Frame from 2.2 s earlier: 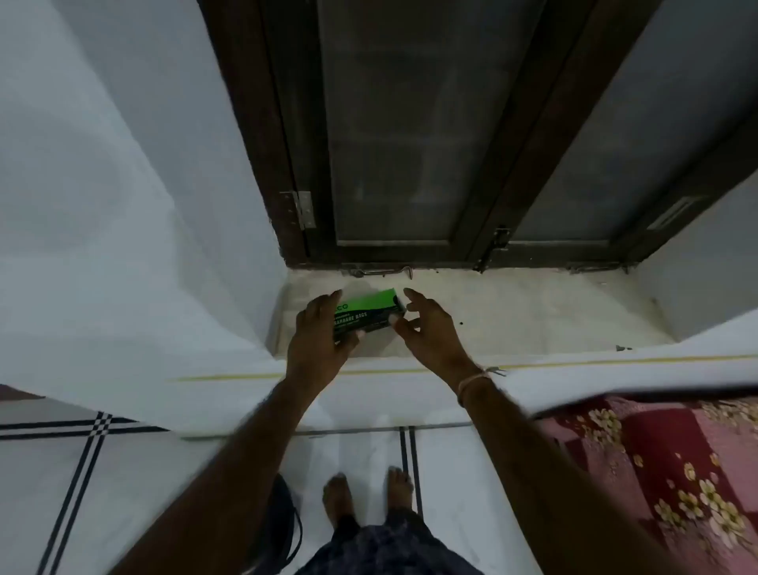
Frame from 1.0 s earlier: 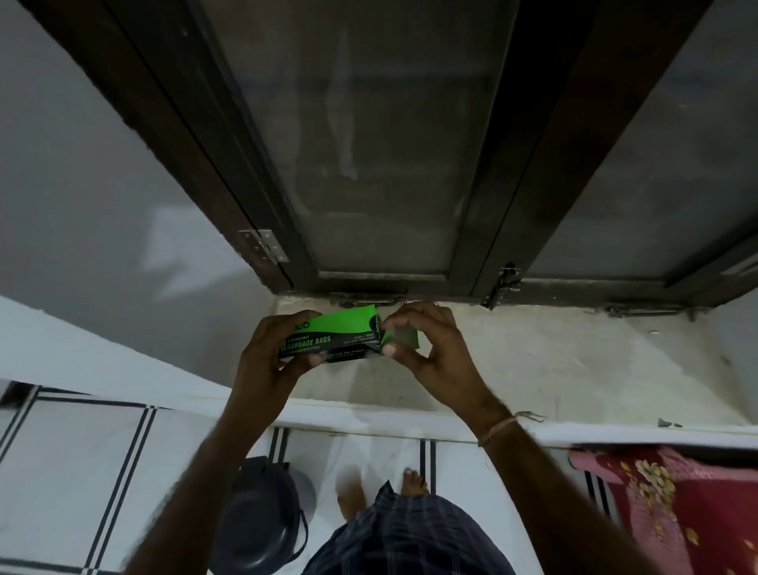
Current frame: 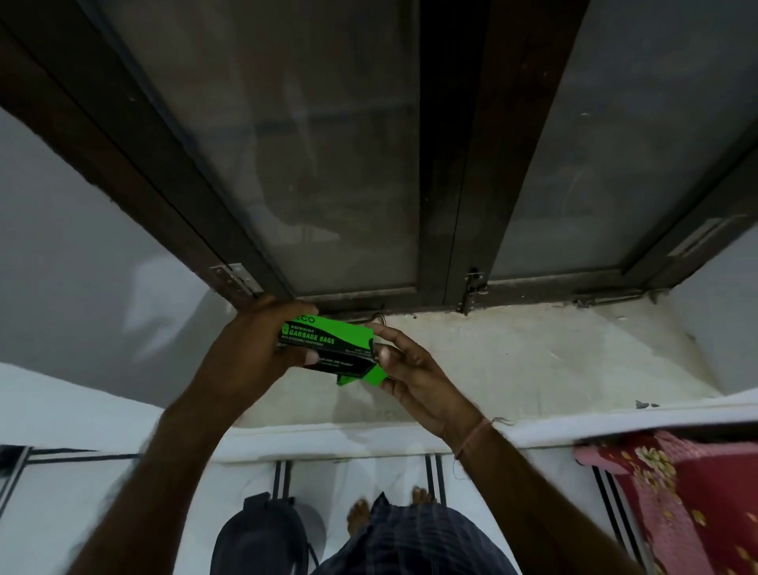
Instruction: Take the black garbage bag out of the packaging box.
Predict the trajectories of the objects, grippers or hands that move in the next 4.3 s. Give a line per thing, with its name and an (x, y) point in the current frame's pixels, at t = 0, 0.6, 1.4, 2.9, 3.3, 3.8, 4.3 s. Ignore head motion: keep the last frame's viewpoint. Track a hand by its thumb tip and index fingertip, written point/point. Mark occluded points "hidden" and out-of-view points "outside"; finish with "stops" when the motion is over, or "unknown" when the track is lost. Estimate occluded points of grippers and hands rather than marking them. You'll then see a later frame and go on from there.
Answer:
green and black garbage bag box: (328, 345) (317, 348) (285, 353) (300, 361) stops
roll of black garbage bags: hidden hidden hidden (347, 371) (332, 406) (338, 421) (323, 424)
black garbage bag: hidden hidden hidden hidden (361, 390) (368, 412) (359, 410)
left hand: (317, 358)/(320, 309) (305, 352)/(308, 302) (262, 362)/(268, 335) (340, 352)/(347, 339) (321, 372)/(345, 359) (334, 383)/(353, 369) (313, 374)/(339, 365)
right hand: (376, 352)/(365, 332) (358, 350)/(349, 346) (329, 352)/(333, 349) (356, 370)/(349, 354) (358, 366)/(353, 379) (347, 370)/(341, 375) (339, 361)/(333, 378)

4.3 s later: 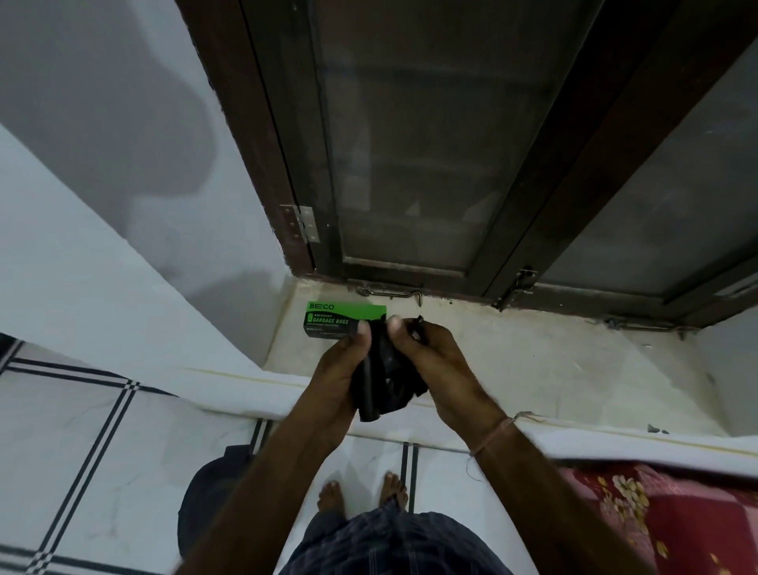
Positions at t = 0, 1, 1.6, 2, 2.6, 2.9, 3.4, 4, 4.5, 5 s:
roll of black garbage bags: (366, 377) (320, 375) (309, 394) (298, 388) (312, 389) (336, 385) (363, 391) (366, 385) (346, 372) (394, 342)
black garbage bag: (404, 371) (361, 375) (353, 390) (353, 387) (371, 390) (384, 386) (397, 391) (412, 385) (447, 417) (446, 415)
left hand: (368, 328)/(387, 327) (329, 331)/(353, 328) (315, 338)/(348, 341) (304, 339)/(340, 346) (318, 337)/(348, 341) (341, 335)/(363, 333) (370, 338)/(376, 330) (357, 336)/(369, 331) (331, 328)/(341, 335) (357, 319)/(359, 324)
right hand: (395, 321)/(381, 336) (360, 325)/(345, 331) (353, 340)/(337, 348) (359, 346)/(346, 346) (376, 348)/(366, 341) (366, 339)/(362, 339) (378, 346)/(375, 347) (406, 332)/(401, 335) (416, 354)/(406, 354) (427, 347)/(420, 338)

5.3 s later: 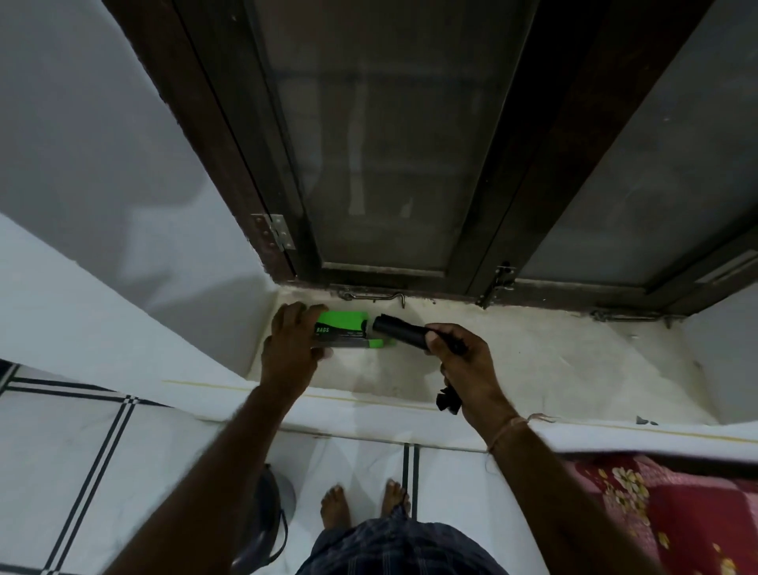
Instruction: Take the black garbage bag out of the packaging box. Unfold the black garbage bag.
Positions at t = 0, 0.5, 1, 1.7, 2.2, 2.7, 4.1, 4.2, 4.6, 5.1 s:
green and black garbage bag box: (336, 328) (326, 331) (349, 330) (346, 343) (344, 342) (348, 334) (338, 339) stops
black garbage bag: (449, 398) (455, 392) (430, 397) (426, 390) (412, 366) (398, 368) (265, 442) (228, 469) outside outside
left hand: (331, 355)/(320, 310) (318, 351)/(314, 314) (347, 350)/(331, 315) (338, 366)/(327, 329) (341, 362)/(326, 326) (345, 354)/(327, 323) (273, 439)/(286, 424) (221, 455)/(236, 437) outside outside
right hand: (432, 336)/(429, 329) (426, 335)/(420, 322) (407, 330)/(394, 322) (397, 341)/(406, 310) (386, 358)/(387, 328) (384, 363)/(387, 324) (283, 396)/(270, 405) (241, 433)/(239, 438) outside outside

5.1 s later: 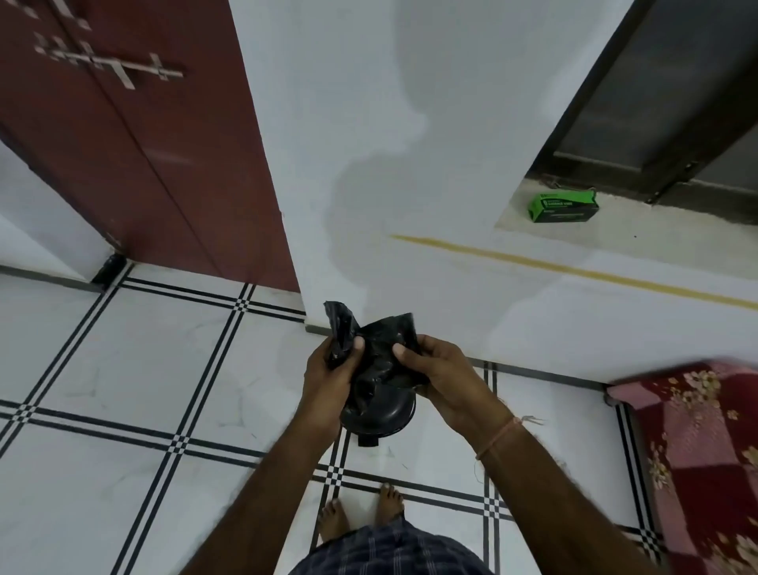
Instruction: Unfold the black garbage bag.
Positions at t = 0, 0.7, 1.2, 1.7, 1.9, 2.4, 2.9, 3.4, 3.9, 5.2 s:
black garbage bag: (375, 356) (375, 385) (322, 405) (330, 378) (332, 396) (353, 433) (346, 412) (360, 370) (318, 370) (325, 407)
left hand: (364, 337)/(368, 334) (355, 353)/(367, 361) (351, 364)/(349, 345) (261, 343)/(291, 341) (274, 364)/(292, 362) (362, 392)/(374, 395) (340, 361)/(359, 368) (265, 353)/(304, 355) (213, 357)/(225, 348) (271, 375)/(286, 394)
right hand: (396, 346)/(388, 340) (378, 335)/(381, 335) (340, 340)/(338, 365) (400, 350)/(383, 345) (412, 328)/(396, 337) (370, 301)/(368, 333) (343, 384)/(348, 386) (417, 363)/(413, 377) (439, 365)/(432, 367) (406, 356)/(397, 353)

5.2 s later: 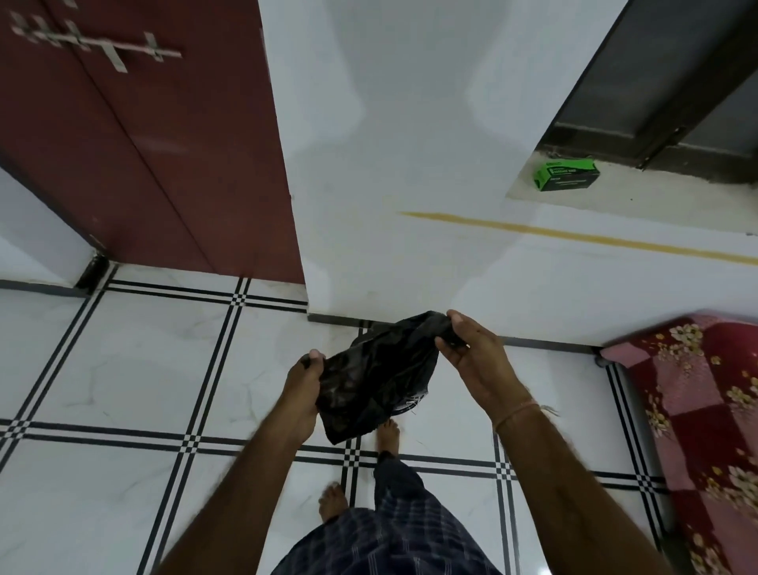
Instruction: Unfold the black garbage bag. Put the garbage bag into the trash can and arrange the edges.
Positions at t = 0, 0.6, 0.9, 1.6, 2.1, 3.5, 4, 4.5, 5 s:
black garbage bag: (377, 375) (396, 357) (390, 356) (382, 374) (387, 368) (384, 363) (382, 357) (384, 362) (385, 366)
left hand: (317, 350)/(334, 366) (355, 360)/(368, 357) (365, 356)/(371, 356) (332, 355)/(335, 353) (349, 356)/(344, 359) (345, 346)/(355, 339) (352, 342)/(356, 335) (343, 361)/(350, 362) (348, 382)/(351, 384)
right hand: (452, 319)/(442, 317) (445, 340)/(430, 342) (420, 345)/(408, 351) (425, 369)/(420, 365) (424, 354)/(419, 359) (422, 349)/(419, 348) (412, 338)/(407, 333) (423, 355)/(417, 356) (426, 373)/(426, 380)

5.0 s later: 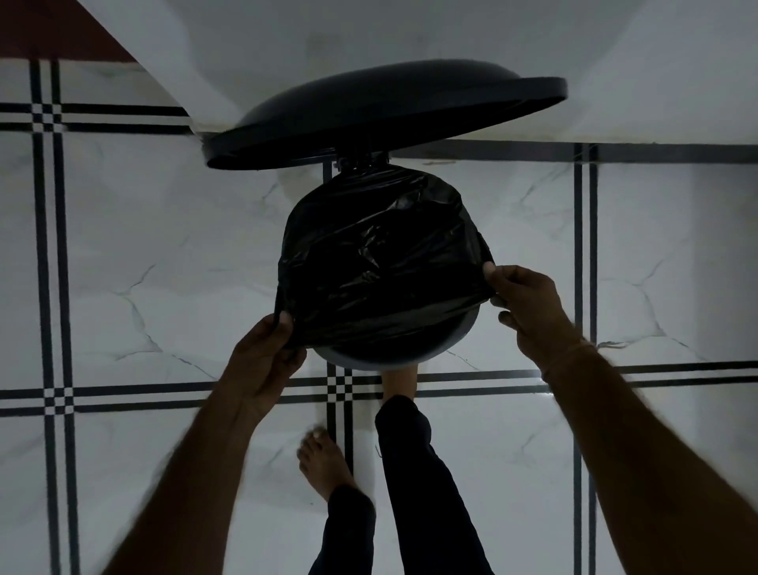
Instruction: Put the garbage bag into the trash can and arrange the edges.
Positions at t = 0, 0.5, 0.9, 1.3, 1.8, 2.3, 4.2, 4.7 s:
left hand: (287, 313)/(297, 312) (285, 325)/(303, 327) (294, 339)/(311, 337) (308, 336)/(322, 339) (327, 343)/(320, 343) (293, 301)/(306, 308) (283, 237)/(309, 250) (284, 239)/(310, 245)
right hand: (485, 265)/(486, 281) (495, 295)/(481, 304) (480, 331)/(462, 331) (478, 340)/(451, 339) (505, 316)/(488, 316) (510, 283)/(464, 283) (336, 273)/(346, 254) unknown

